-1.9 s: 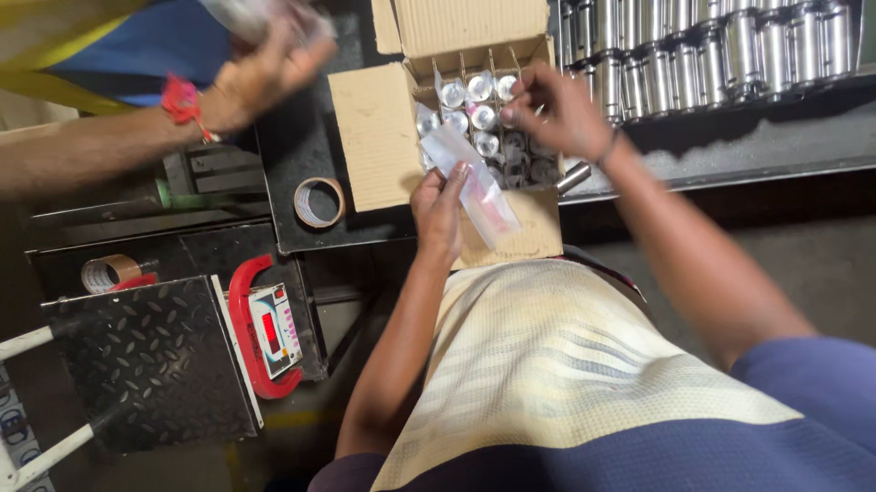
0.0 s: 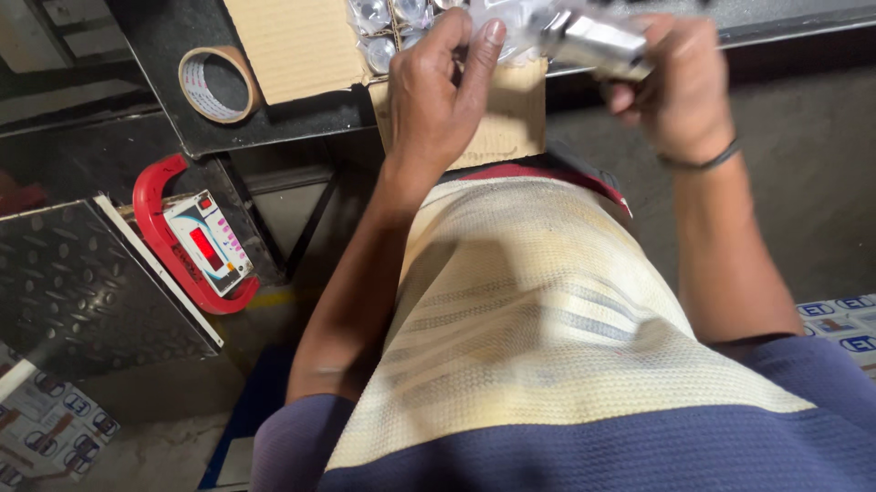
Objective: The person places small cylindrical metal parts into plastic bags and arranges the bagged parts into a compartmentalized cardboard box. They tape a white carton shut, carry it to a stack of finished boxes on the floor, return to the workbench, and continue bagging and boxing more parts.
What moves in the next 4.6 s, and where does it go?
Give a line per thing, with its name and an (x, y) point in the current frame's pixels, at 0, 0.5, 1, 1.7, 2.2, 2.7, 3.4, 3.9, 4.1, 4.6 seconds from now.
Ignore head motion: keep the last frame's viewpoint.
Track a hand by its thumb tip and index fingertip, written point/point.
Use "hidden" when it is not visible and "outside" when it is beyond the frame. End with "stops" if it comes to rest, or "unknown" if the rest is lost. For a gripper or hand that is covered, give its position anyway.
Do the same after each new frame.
stack of plastic bags: hidden hidden hidden outside outside outside outside (413, 147) (442, 135) (442, 112)
metal cylinder: (591, 41) outside hidden hidden hidden hidden hidden hidden hidden hidden
clear plastic bag: (504, 27) outside hidden hidden hidden hidden hidden hidden hidden hidden
left hand: (504, 38)/(490, 63) (415, 32)/(435, 52) (393, 81)/(405, 88) outside outside outside outside (312, 171)/(351, 95) (382, 141)/(383, 73) (390, 118)/(396, 35)
right hand: (650, 24)/(625, 31) outside unknown

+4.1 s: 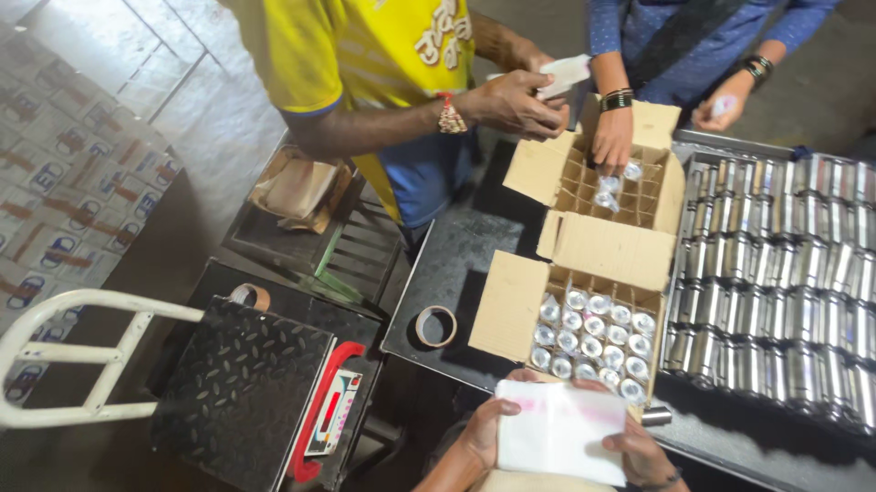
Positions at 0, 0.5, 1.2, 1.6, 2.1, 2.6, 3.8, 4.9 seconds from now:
stack of plastic bags: (561, 430) (568, 416) (581, 433) (604, 433) (609, 437) (593, 365) (613, 362) (581, 350)
left hand: (521, 412)/(535, 379) (533, 402)/(553, 365) (536, 412)/(543, 401) (555, 437)/(563, 389) (544, 405)/(563, 410) (603, 351)/(600, 345) (620, 346)/(628, 357) (599, 340)/(599, 338)
right hand: (606, 443)/(581, 387) (620, 424)/(609, 398) (606, 451)/(599, 429) (618, 450)/(609, 395) (630, 453)/(614, 437) (608, 441)/(598, 407) (592, 396)/(583, 388) (584, 369)/(592, 364)

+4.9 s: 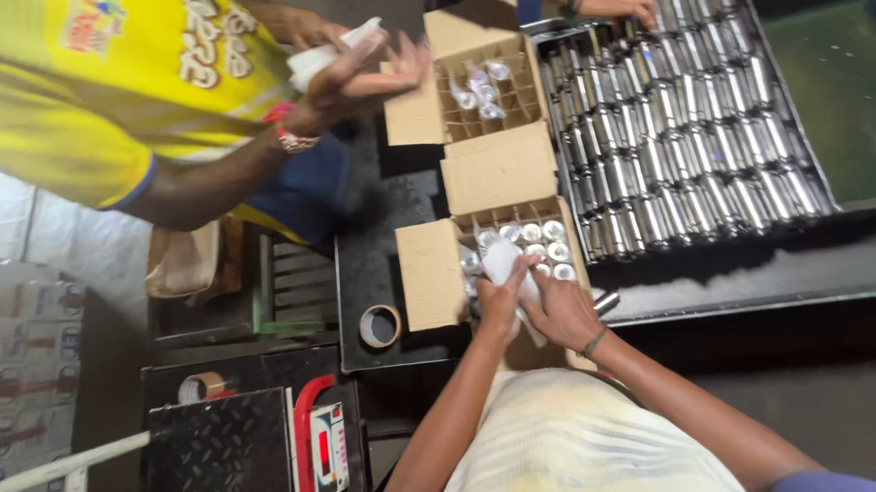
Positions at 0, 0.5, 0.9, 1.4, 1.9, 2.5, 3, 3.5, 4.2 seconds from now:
stack of plastic bags: (509, 277) (492, 281) (489, 295) (508, 280) (456, 326) (457, 337) (506, 294) (484, 290) (457, 326)
metal cylinder: hidden hidden hidden (599, 259) (483, 252) (475, 250) stops
clear plastic bag: hidden (552, 281) (546, 289) (533, 269) (476, 250) (472, 249) stops
metal cylinder: hidden hidden hidden hidden hidden hidden hidden (635, 232) (496, 244)
clear plastic bag: hidden hidden hidden hidden hidden hidden (529, 296) (518, 280) (481, 237)
left hand: (525, 259)/(527, 255) (516, 264)/(511, 264) (535, 292)/(529, 284) (527, 277)/(517, 273) (446, 278)/(454, 290) (463, 310)/(463, 301) (515, 292)/(511, 284) (505, 282)/(489, 280) (448, 281)/(453, 295)
right hand: (522, 292)/(529, 283) (560, 266)/(563, 272) (578, 291)/(599, 253) (612, 260)/(605, 273) (491, 265)/(487, 254) (457, 264)/(455, 251) (528, 304)/(532, 271) (622, 249)/(647, 252) (487, 261)/(488, 232)

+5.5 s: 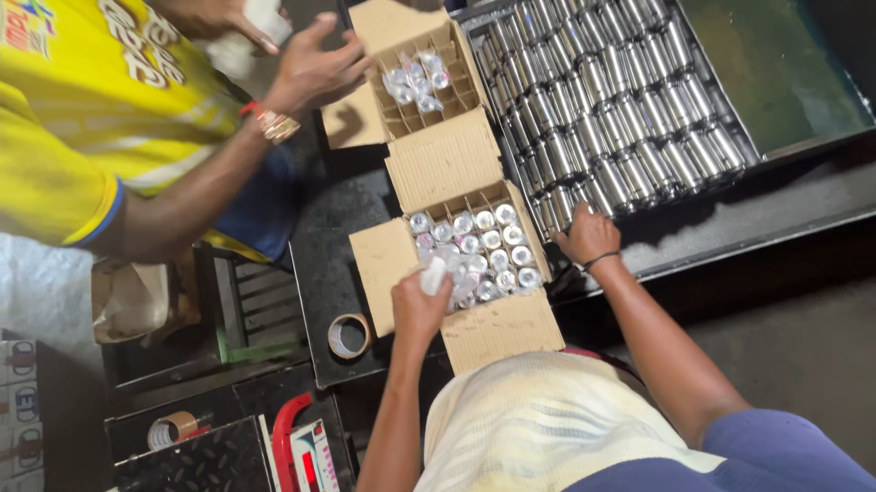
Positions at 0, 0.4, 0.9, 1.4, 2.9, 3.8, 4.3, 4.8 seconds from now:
stack of plastic bags: (433, 277) (445, 270) (436, 323) (432, 348) (467, 287) (441, 343) (447, 338) (473, 314)
metal cylinder: (582, 202) (506, 251) (450, 223) (441, 213) stops
clear plastic bag: (463, 269) (463, 247) (433, 222) stops
metal cylinder: hidden hidden hidden hidden (566, 243) (452, 211) stops
clear plastic bag: hidden hidden hidden hidden (495, 276) (447, 213) (455, 209) (456, 209)
left hand: (451, 275)/(439, 275) (467, 264)/(462, 262) (421, 278)/(427, 287) (425, 310)/(427, 308) (480, 278)/(473, 287) (435, 305)/(433, 308) (444, 303)/(442, 297) (450, 283)/(458, 272)
right hand: (555, 232)/(579, 214) (533, 248)/(526, 254) (446, 237)/(453, 211) (427, 209)/(448, 200) (589, 242)/(576, 255) (442, 228)/(452, 203) (438, 208)/(448, 203) (481, 273)/(484, 266)

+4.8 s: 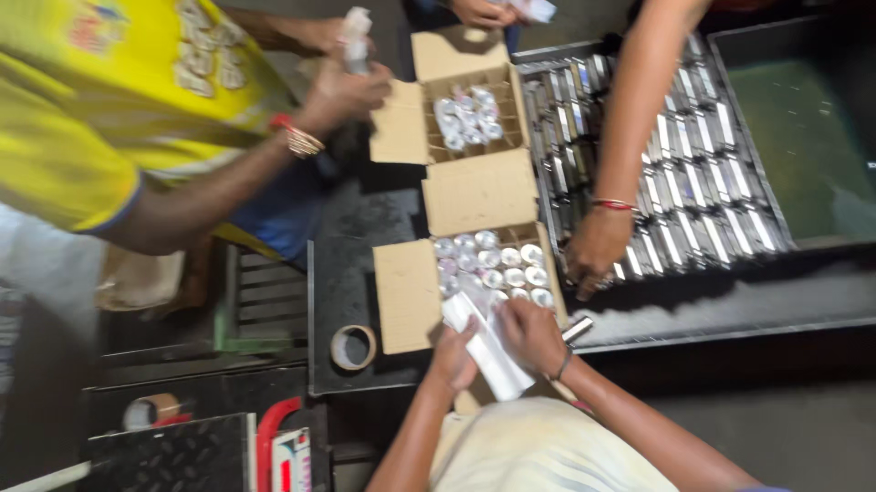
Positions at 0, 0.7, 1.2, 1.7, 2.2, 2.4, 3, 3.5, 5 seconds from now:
stack of plastic bags: (483, 348) (451, 318) (478, 319) (490, 308) (467, 353) (462, 361) (474, 338) (509, 310) (433, 382)
metal cylinder: hidden hidden (636, 269) (581, 316) (543, 263) (511, 238) stops
clear plastic bag: (487, 307) (491, 319) (509, 305) (519, 292) (527, 251) (511, 238) stops
left hand: (466, 314)/(475, 304) (470, 320)/(454, 327) (498, 318)/(482, 308) (511, 308)/(505, 304) (466, 307)/(474, 320) (470, 326)/(472, 326) (487, 310)/(490, 300) (518, 315)/(512, 311) (454, 349)/(453, 360)
right hand: (500, 309)/(503, 303) (619, 306)/(640, 290) (627, 278)/(644, 257) (603, 312)/(587, 312) (526, 272)/(534, 250) (507, 240)/(510, 225) (516, 303)/(518, 311) (549, 332)/(553, 308) (554, 223)/(550, 212)

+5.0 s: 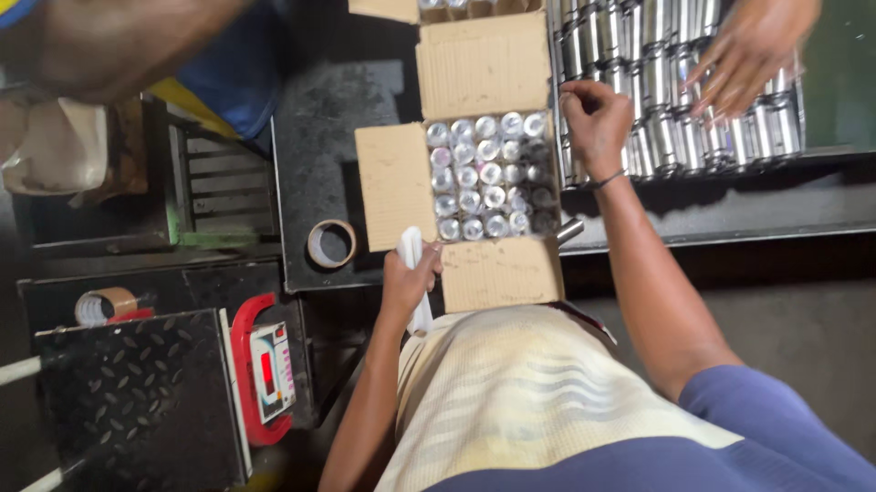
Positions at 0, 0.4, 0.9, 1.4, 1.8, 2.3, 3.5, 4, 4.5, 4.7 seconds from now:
cardboard box with dividers: (490, 178) (495, 177) (483, 218) (461, 250) (470, 249) stops
brown tape roll: (331, 243) (331, 243) (331, 243) (331, 243) (331, 243) (331, 243) (490, 246) (500, 252) (476, 239) (462, 362)
stack of plastic bags: (415, 277) (435, 284) (416, 273) (370, 232) (428, 257) (426, 254) (435, 290) (450, 286) (447, 285) (450, 380)
metal cylinder: (438, 134) (438, 134) (435, 170) hidden hidden hidden hidden hidden hidden hidden
metal cylinder: (463, 130) (463, 130) (459, 170) hidden hidden hidden hidden hidden hidden hidden
metal cylinder: (486, 127) (486, 127) (482, 169) hidden hidden hidden hidden hidden hidden hidden
metal cylinder: (512, 124) (512, 124) (506, 171) hidden hidden hidden hidden hidden hidden hidden
bagged metal cylinder: (535, 124) (535, 124) (532, 173) hidden hidden hidden hidden hidden hidden hidden
left hand: (438, 245)/(436, 256) (454, 286)/(440, 270) (442, 269)/(428, 263) (418, 250)/(335, 212) (462, 250)/(459, 211) (455, 227)/(456, 209) (490, 278)/(481, 259) (503, 274)/(475, 257) (494, 273)/(466, 270) (489, 339)/(476, 329)
right hand: (557, 109)/(554, 95) (550, 131)/(544, 129) (537, 277)/(530, 263) (481, 254)/(478, 220) (474, 321)/(466, 262) (495, 273)/(516, 216) (499, 271)/(510, 239) (484, 189)/(487, 184) (426, 200)/(431, 175) (422, 213)/(450, 200)

